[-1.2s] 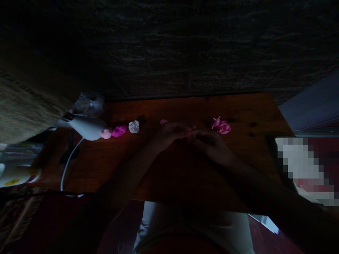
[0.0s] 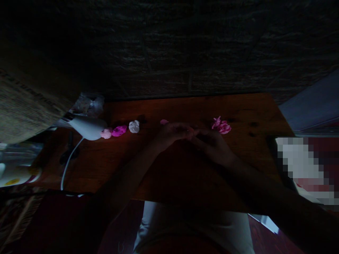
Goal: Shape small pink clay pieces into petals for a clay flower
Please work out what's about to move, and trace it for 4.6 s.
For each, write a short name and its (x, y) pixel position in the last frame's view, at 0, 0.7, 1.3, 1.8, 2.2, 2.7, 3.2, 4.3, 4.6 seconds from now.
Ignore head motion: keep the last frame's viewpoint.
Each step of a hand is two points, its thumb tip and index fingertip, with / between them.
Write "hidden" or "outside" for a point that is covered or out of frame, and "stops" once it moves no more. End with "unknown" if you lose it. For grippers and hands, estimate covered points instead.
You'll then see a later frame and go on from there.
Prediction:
left hand: (194, 134)/(192, 132) (191, 131)/(195, 129) (192, 128)/(194, 127) (192, 130)/(193, 133) (192, 129)/(194, 129) (192, 131)/(192, 129) (192, 134)/(186, 135) (192, 131)/(191, 133) (192, 131)/(188, 135)

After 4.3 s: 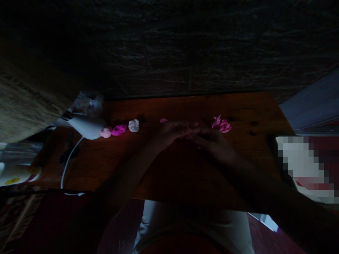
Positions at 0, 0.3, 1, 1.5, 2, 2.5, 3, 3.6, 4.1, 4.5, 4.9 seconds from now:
left hand: (192, 130)/(191, 132) (192, 130)/(188, 134) (191, 130)/(195, 129) (192, 136)/(184, 136) (191, 129)/(194, 133) (193, 129)/(196, 131) (193, 129)/(196, 130) (193, 131)/(198, 127) (191, 128)/(196, 133) (194, 133)/(200, 127) (193, 131)/(199, 128)

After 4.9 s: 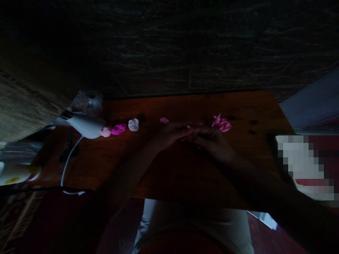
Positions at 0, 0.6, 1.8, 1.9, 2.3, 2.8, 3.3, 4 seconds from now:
left hand: (193, 130)/(199, 127) (191, 130)/(192, 135) (193, 132)/(191, 133) (193, 132)/(192, 133) (193, 129)/(195, 128) (192, 128)/(192, 128) stops

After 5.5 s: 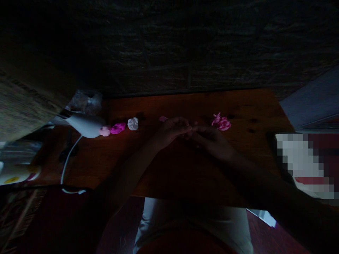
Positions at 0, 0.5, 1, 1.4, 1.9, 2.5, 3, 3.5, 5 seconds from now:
left hand: (193, 128)/(187, 128) (193, 130)/(185, 130) (192, 129)/(188, 130) (192, 127)/(192, 127) (191, 123)/(192, 125) (191, 125)/(195, 123) (192, 128)/(195, 126) (191, 126)/(190, 126) (190, 124)/(196, 125)
right hand: (187, 134)/(184, 138) (187, 137)/(184, 138) (186, 137)/(185, 137) (186, 136)/(185, 138) (188, 131)/(185, 135) (191, 125)/(190, 136) (191, 127)/(188, 138) (190, 129)/(187, 138) (189, 130)/(186, 135)

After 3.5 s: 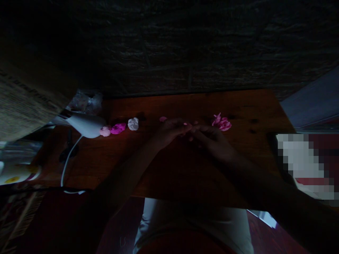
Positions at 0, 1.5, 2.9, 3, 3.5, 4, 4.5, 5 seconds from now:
left hand: (191, 127)/(190, 126) (190, 124)/(196, 125) (188, 120)/(192, 123) (188, 120)/(193, 122) (191, 124)/(192, 123) (192, 127)/(190, 125) stops
right hand: (190, 129)/(187, 138) (189, 130)/(187, 135) (190, 130)/(189, 137) (190, 130)/(189, 137) (193, 126)/(190, 128) (194, 126)/(192, 128) (193, 127)/(191, 129) (193, 128)/(191, 130)

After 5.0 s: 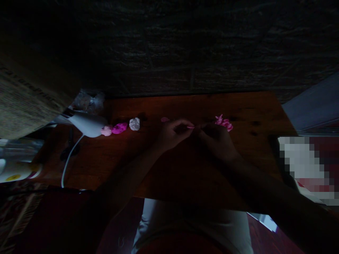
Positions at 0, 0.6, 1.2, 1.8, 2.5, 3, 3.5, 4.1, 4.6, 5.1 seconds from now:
small pink clay piece: (191, 127) (191, 128) (189, 120) (187, 121) (192, 128) (191, 126) stops
left hand: (193, 130)/(193, 129) (193, 131)/(194, 131) (188, 119)/(191, 119) (186, 117)/(188, 117) (194, 128)/(191, 128) (195, 126)/(191, 125) (194, 125)/(195, 125) (193, 123)/(191, 127) (194, 124)/(197, 127) (195, 125)/(197, 129)
right hand: (195, 129)/(193, 132) (195, 130)/(194, 132) (192, 136)/(189, 135) (193, 128)/(190, 131) (193, 130)/(190, 131) (190, 132)/(187, 131) (191, 131)/(189, 134) (190, 131)/(190, 138) stops

